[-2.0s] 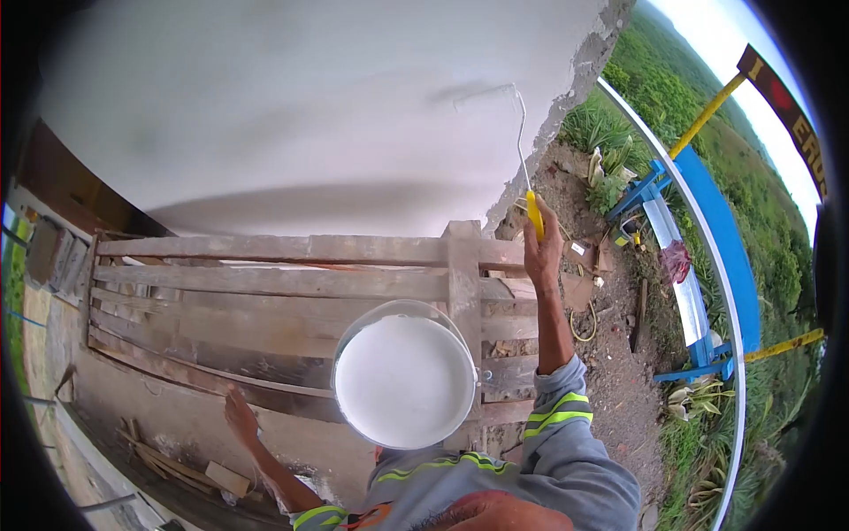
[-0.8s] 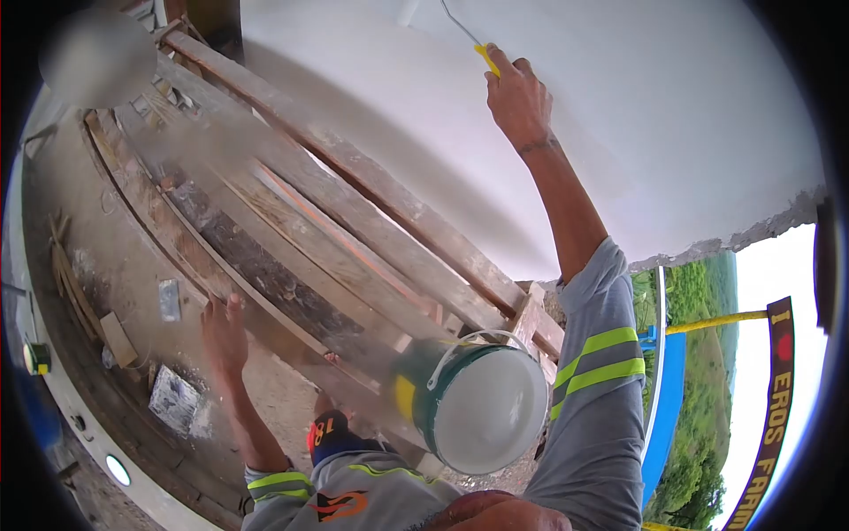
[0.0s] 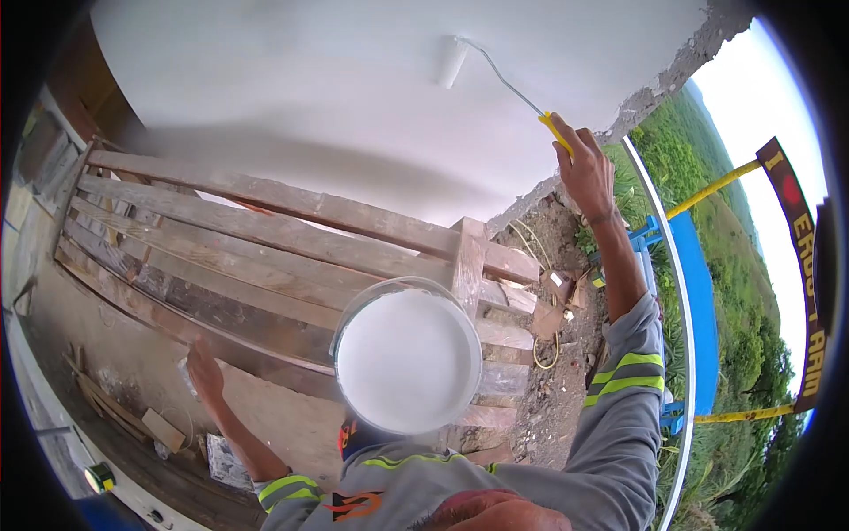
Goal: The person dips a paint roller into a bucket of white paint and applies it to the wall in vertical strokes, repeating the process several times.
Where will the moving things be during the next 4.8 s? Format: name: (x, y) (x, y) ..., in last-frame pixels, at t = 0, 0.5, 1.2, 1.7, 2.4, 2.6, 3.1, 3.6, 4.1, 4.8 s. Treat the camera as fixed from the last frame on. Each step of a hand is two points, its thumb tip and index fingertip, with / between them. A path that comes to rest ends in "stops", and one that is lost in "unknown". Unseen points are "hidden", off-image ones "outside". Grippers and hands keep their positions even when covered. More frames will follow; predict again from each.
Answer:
paint roller with yellow handle: (501, 78) (619, 147) (338, 33) (275, 24) (639, 118) (582, 70) outside outside (650, 135) (612, 79)
right hand: (559, 145)/(554, 116) (644, 210)/(648, 188) (402, 71)/(392, 45) (335, 46)/(324, 24) (667, 198)/(671, 174) (631, 147)/(632, 119) (327, 19)/outside (490, 42)/(482, 15) (647, 216)/(656, 196) (584, 141)/(594, 132)

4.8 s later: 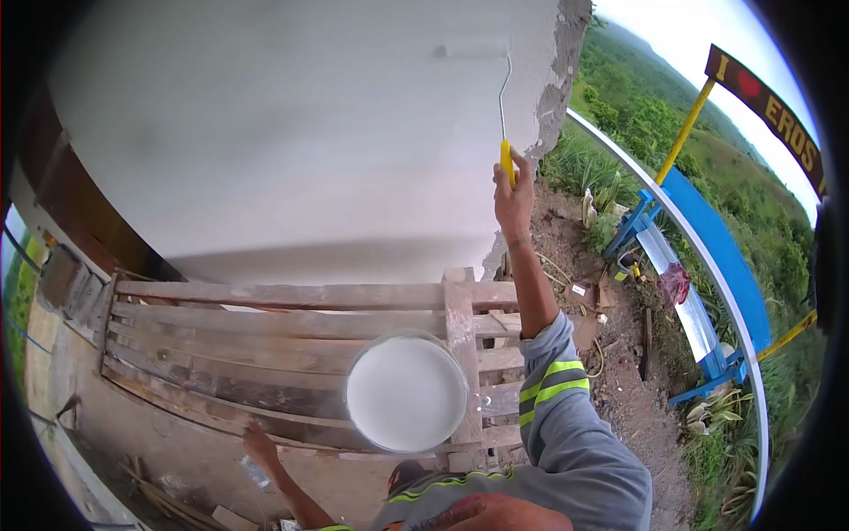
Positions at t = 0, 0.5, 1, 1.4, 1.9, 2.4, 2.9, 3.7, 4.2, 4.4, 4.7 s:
paint roller with yellow handle: (501, 100) (515, 164) (320, 159) (403, 150) (524, 153) (330, 154) (195, 191) (200, 161) (201, 148) (314, 108) (475, 107)
left hand: (249, 418)/(254, 428) (250, 420)/(255, 429) (248, 420)/(255, 427) (249, 420)/(256, 428) (251, 419)/(255, 428) (249, 422)/(250, 426) (217, 423)/(231, 430) (177, 384)/(179, 383) (176, 384)/(180, 385) (173, 382)/(178, 380) (187, 400)/(180, 393)
right hand: (499, 166)/(509, 153) (556, 215)/(555, 196) (378, 178)/(365, 160) (467, 177)/(455, 157) (575, 195)/(569, 174) (388, 176)/(385, 156) (223, 201)/(227, 187) (221, 176)/(224, 160) (232, 159)/(237, 143) (362, 135)/(369, 114) (528, 160)/(540, 143)

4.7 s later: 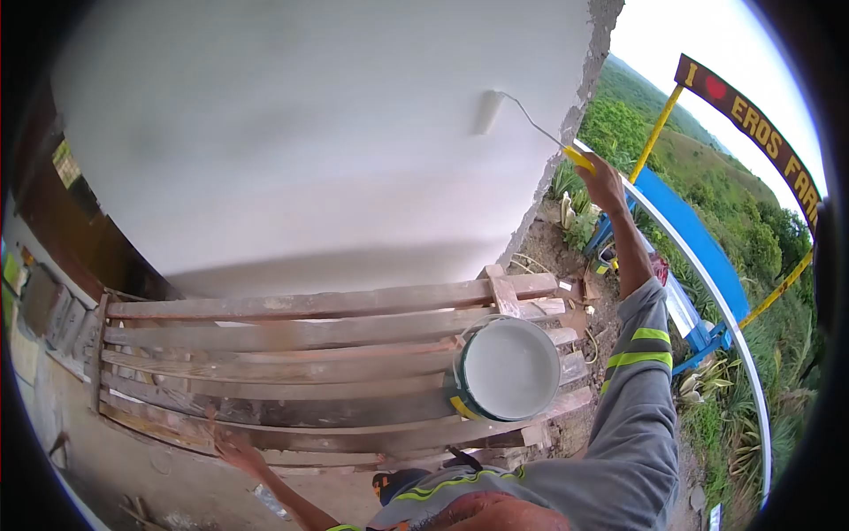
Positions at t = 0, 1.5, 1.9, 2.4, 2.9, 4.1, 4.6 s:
paint roller with yellow handle: (532, 123) (523, 170) (378, 95) (520, 142) (534, 31) (618, 410) outside
left hand: (228, 432)/(214, 426) (301, 438)/(279, 443) (291, 427)/(287, 442) (300, 427)/(288, 443) (295, 430)/(287, 443) (366, 521)/(375, 518) outside
right hand: (576, 168)/(581, 156) (544, 223)/(545, 212) (437, 126)/(435, 109) (546, 190)/(547, 179) (525, 91)/(523, 89) (562, 478)/(558, 476) outside

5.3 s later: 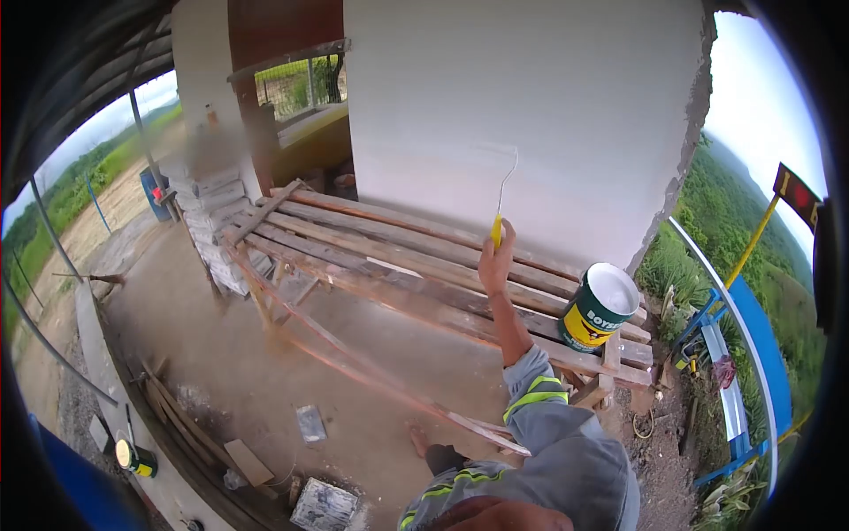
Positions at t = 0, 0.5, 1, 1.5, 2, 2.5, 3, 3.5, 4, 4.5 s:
paint roller with yellow handle: (503, 186) (487, 99) (492, 56) (468, 174) (299, 253) (278, 275) (251, 282) (281, 307) (284, 305) (293, 315)
left hand: (313, 474)/(325, 472) (313, 371)/(322, 376) (312, 342)/(321, 350) (291, 348)/(300, 356) (264, 353)/(275, 356) (275, 320)/(293, 322) (249, 336)/(262, 338) (221, 376)/(228, 380) (220, 370)/(223, 372) (216, 345)/(221, 344)
right hand: (492, 237)/(505, 221) (479, 129)/(488, 121) (487, 83)/(494, 75) (457, 206)/(466, 198) (295, 293)/(305, 292) (282, 314)/(294, 310) (258, 321)/(266, 314) (283, 341)/(294, 335) (282, 344)/(293, 339) (290, 349)/(303, 347)

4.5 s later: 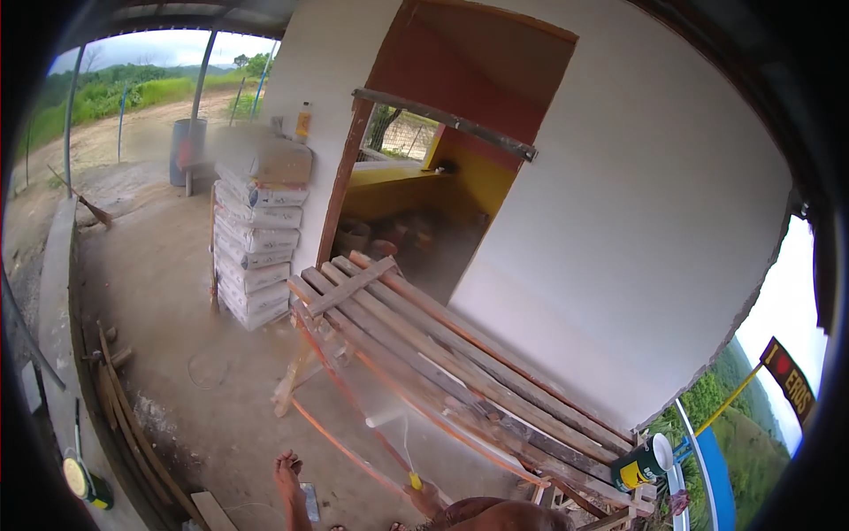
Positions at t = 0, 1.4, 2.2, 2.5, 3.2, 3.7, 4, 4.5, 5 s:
paint roller with yellow handle: (405, 445) outside (597, 515) (644, 512) (680, 495) (681, 479) stops
green and yellow bucket of white paint: (642, 463) (642, 463) (642, 463) (642, 463) (641, 463) (637, 463) (647, 462) (658, 460) (662, 454)
left hand: (284, 455)/(290, 454) (653, 489)/(649, 493) (520, 490)/(516, 498) (568, 476)/(562, 482) (661, 422)/(649, 434) (659, 426)/(645, 432) (671, 431)/(661, 430) (682, 440)/(676, 438) (685, 441)/(680, 441)
right hand: (402, 485)/(410, 480) outside outside (621, 516)/(615, 521) (656, 503)/(649, 509) (661, 484)/(655, 492) (661, 481)/(655, 489) stops

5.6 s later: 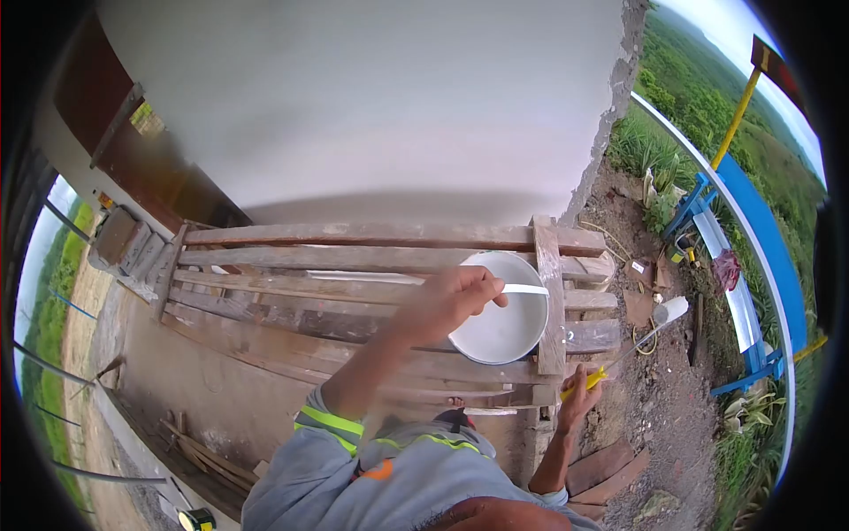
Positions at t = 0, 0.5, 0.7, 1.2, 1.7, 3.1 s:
paint roller with yellow handle: (634, 345) (598, 315) (560, 297) (307, 330) (199, 340) (176, 347)
green and yellow bucket of white paint: (497, 309) (337, 331) (245, 383) (205, 469) (220, 508) (126, 446)
left hand: (496, 284)/(498, 305) (277, 312)/(305, 324) (190, 376)/(217, 384) (192, 468)/(206, 471) (200, 510)/(213, 511) (116, 450)/(120, 449)
right hand: (582, 365)/(580, 375) (550, 349)/(550, 357) (515, 339)/(517, 346) (304, 376)/(314, 384) (214, 375)/(220, 378) (179, 360)/(185, 360)

